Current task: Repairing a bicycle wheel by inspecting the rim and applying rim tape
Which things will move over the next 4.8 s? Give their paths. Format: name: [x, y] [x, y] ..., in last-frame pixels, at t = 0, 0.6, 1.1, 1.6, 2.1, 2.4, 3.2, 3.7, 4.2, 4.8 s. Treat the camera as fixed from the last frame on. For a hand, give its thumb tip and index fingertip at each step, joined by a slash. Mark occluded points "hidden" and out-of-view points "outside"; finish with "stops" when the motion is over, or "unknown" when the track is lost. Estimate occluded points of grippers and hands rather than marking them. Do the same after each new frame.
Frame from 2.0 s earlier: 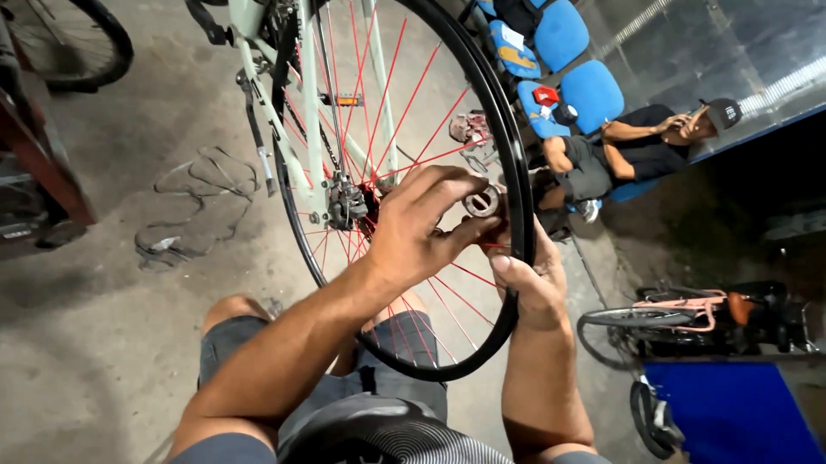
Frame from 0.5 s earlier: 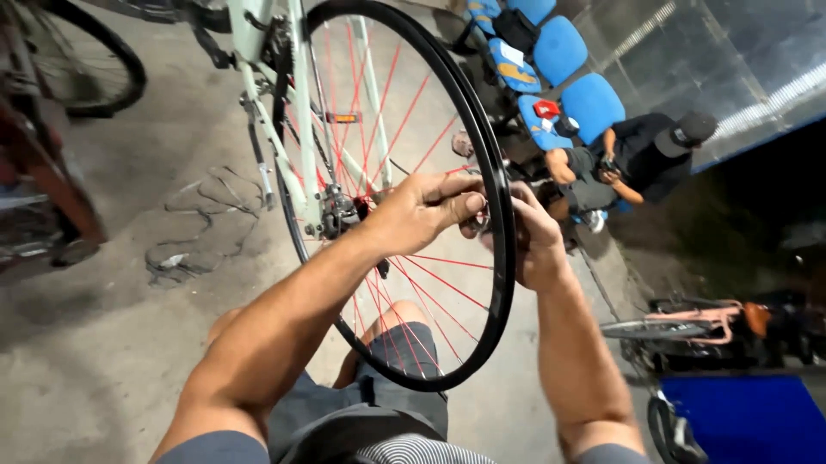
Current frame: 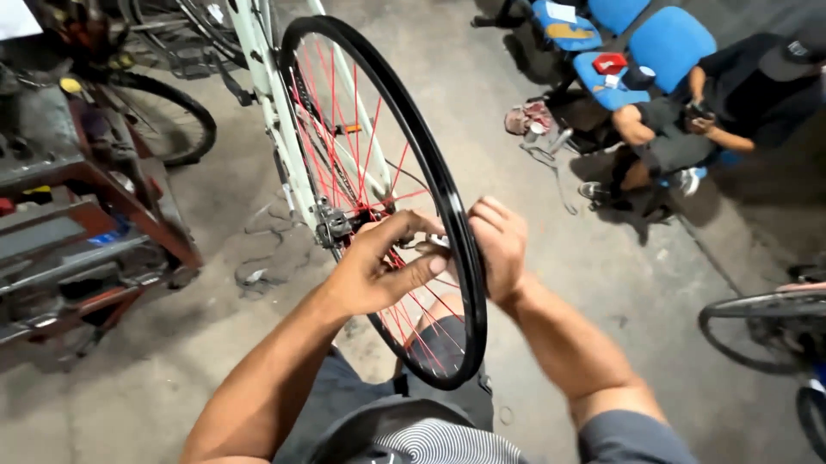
black bicycle wheel with red spokes: [383, 202] [373, 205] [400, 203] [400, 206] [383, 197] [369, 200] [373, 206] [395, 198] [425, 196] [423, 194]
round silver spoke wrench: [436, 244] [433, 268] [428, 263] [424, 262] [434, 244] [437, 234] [430, 235] [452, 254] hidden hidden
left hand: [445, 269]/[443, 234] [430, 277]/[431, 265] [429, 263]/[423, 242] [423, 258]/[414, 252] [435, 249]/[429, 234] [436, 236]/[436, 220] [428, 247]/[433, 223] [451, 262]/[453, 232] [442, 289]/[430, 263] [418, 248]/[404, 219]
right hand: [442, 247]/[470, 248] [435, 280]/[432, 214] [436, 324]/[450, 254] [434, 320]/[445, 253] [440, 306]/[448, 254] [444, 298]/[453, 245] [458, 293]/[488, 224] [454, 313]/[484, 260] [448, 330]/[463, 258] [472, 338]/[444, 259]

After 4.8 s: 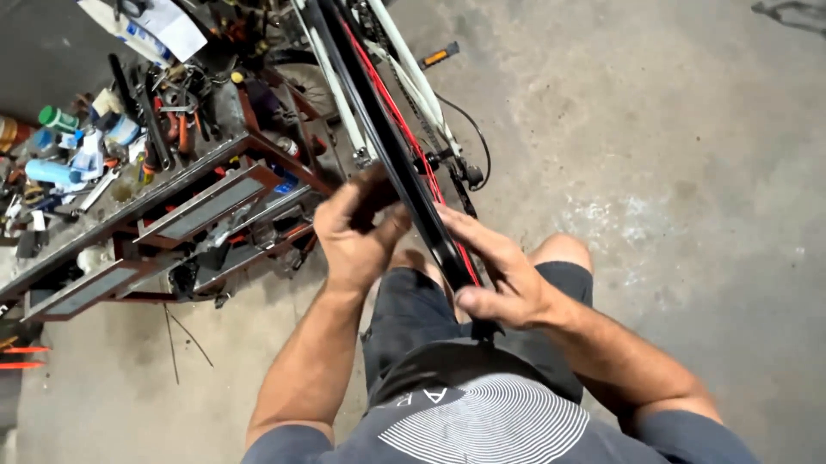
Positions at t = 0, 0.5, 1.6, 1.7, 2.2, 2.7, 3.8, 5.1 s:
black bicycle wheel with red spokes: [403, 148] [400, 156] [391, 159] [385, 159] [389, 153] [394, 144] [395, 146] [391, 160]
round silver spoke wrench: hidden hidden hidden [429, 241] [414, 216] [424, 227] [429, 223] [407, 210]
left hand: [413, 206]/[392, 177] [405, 168]/[380, 133] [448, 250]/[430, 222] [452, 268]/[434, 232] [425, 228]/[409, 196] [432, 236]/[429, 214] [439, 212]/[444, 197] [426, 231]/[399, 205]
right hand: [459, 304]/[439, 218] [434, 308]/[436, 216] [424, 273]/[442, 170] [411, 261]/[420, 161] [429, 286]/[445, 199] [431, 284]/[441, 205] [436, 289]/[438, 241] [443, 290]/[440, 206]

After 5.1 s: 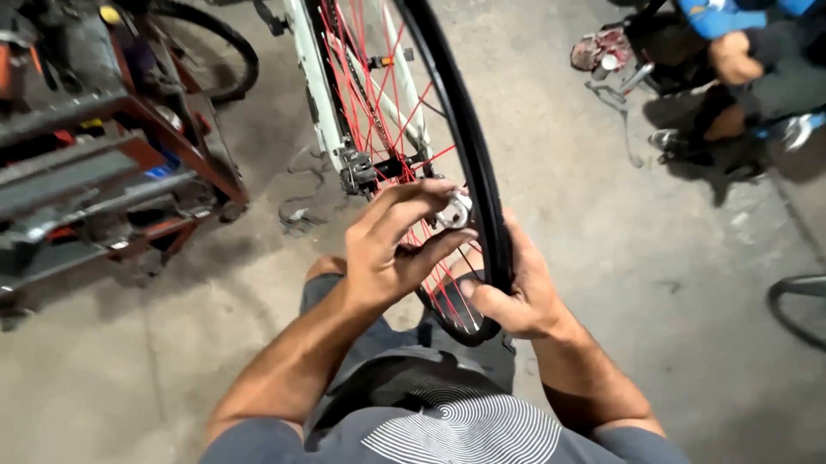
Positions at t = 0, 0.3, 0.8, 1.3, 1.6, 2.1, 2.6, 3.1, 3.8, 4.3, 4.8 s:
black bicycle wheel with red spokes: [416, 155] [409, 150] [451, 134] [367, 174] [417, 162] [418, 156] [435, 154] [419, 155] [425, 140] [435, 145] [422, 161]
round silver spoke wrench: [454, 210] [456, 204] [499, 192] [488, 197] [475, 228] [460, 243] [456, 256] [451, 216] [454, 226] hidden hidden
left hand: [470, 233]/[449, 204] [476, 227]/[451, 200] [498, 228]/[491, 188] [477, 221]/[479, 191] [472, 235]/[482, 193] [473, 236]/[480, 210] [473, 277]/[474, 238] [460, 239]/[440, 199] [463, 242]/[465, 218] [456, 216]/[463, 198] [463, 246]/[483, 203]
right hand: [462, 294]/[469, 208] [467, 275]/[476, 201] [537, 246]/[570, 184] [461, 279]/[470, 154] [483, 284]/[519, 215] [462, 309]/[476, 258] [462, 313]/[491, 234] [456, 286]/[466, 198] [456, 301]/[479, 198] [464, 308]/[483, 234] [474, 240]/[475, 224]

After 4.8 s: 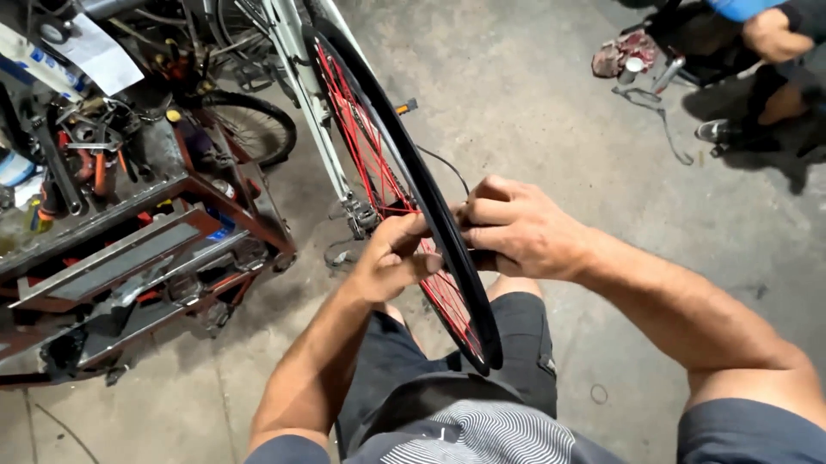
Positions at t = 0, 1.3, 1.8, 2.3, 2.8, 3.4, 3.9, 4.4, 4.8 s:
black bicycle wheel with red spokes: [404, 193] [400, 190] [385, 197] [397, 182] [404, 185] [384, 186] stops
round silver spoke wrench: hidden [428, 235] [443, 225] [440, 225] [447, 263] [425, 228] [424, 217] [426, 224] [433, 221]
left hand: [448, 263]/[463, 223] [425, 234]/[433, 217] [456, 255]/[443, 228] [438, 230]/[441, 210] [456, 272]/[449, 259] [422, 226]/[426, 208] [428, 223]/[422, 211] [434, 235]/[431, 209] [434, 228]/[437, 206]
right hand: [458, 257]/[461, 242] [479, 296]/[492, 213] [459, 287]/[482, 196] [467, 288]/[490, 222] [449, 318]/[484, 239] [447, 269]/[450, 215] [451, 262]/[450, 221] [455, 269]/[483, 197] [450, 273]/[472, 206]

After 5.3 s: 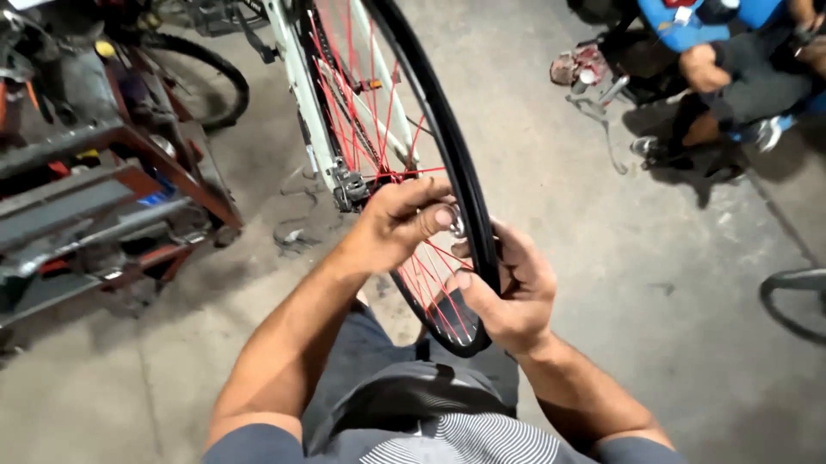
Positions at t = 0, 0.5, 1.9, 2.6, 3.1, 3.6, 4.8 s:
black bicycle wheel with red spokes: [407, 165] [431, 161] [386, 167] [410, 161] [423, 162] [399, 163] [380, 155]
round silver spoke wrench: [454, 220] [442, 243] [452, 179] [462, 234] [457, 242] [467, 225] [438, 166]
left hand: [454, 218]/[469, 193] [455, 265]/[447, 228] [468, 211]/[445, 184] [468, 210]/[484, 203] [463, 232]/[464, 230] [466, 225]/[463, 222] [442, 176]/[446, 154]
right hand: [459, 275]/[490, 216] [456, 296]/[481, 226] [467, 256]/[495, 155] [458, 294]/[483, 230] [461, 303]/[487, 237] [458, 297]/[488, 211] [466, 253]/[495, 140]

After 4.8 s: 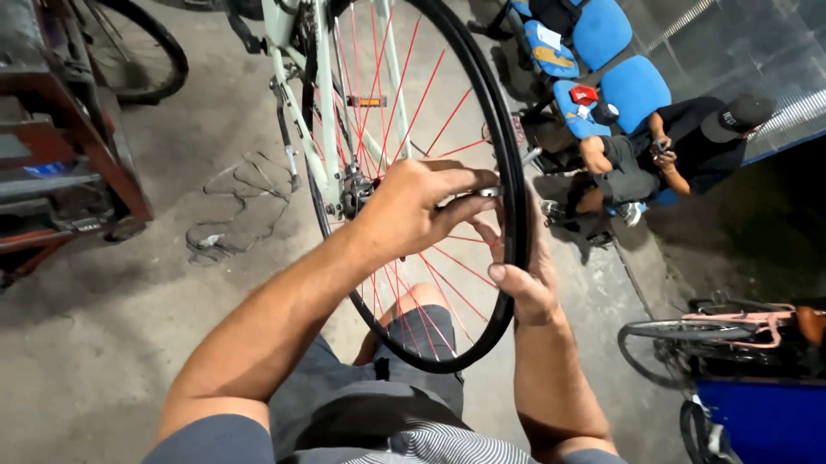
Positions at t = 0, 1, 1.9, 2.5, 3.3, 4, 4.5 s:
black bicycle wheel with red spokes: [416, 174] [465, 180] [466, 182] [461, 183] [459, 182] [453, 178] [470, 181]
round silver spoke wrench: [490, 193] hidden [482, 252] [459, 240] [430, 224] [478, 252] [484, 267]
left hand: [493, 202]/[499, 183] [490, 274]/[497, 236] [488, 260]/[496, 243] [504, 278]/[509, 246] [443, 244]/[427, 207] [483, 268]/[476, 240] [487, 275]/[487, 262]
right hand: [489, 275]/[521, 180] [479, 319]/[497, 254] [474, 321]/[509, 246] [477, 320]/[505, 259] [482, 323]/[480, 252] [474, 316]/[486, 245] [484, 322]/[510, 247]

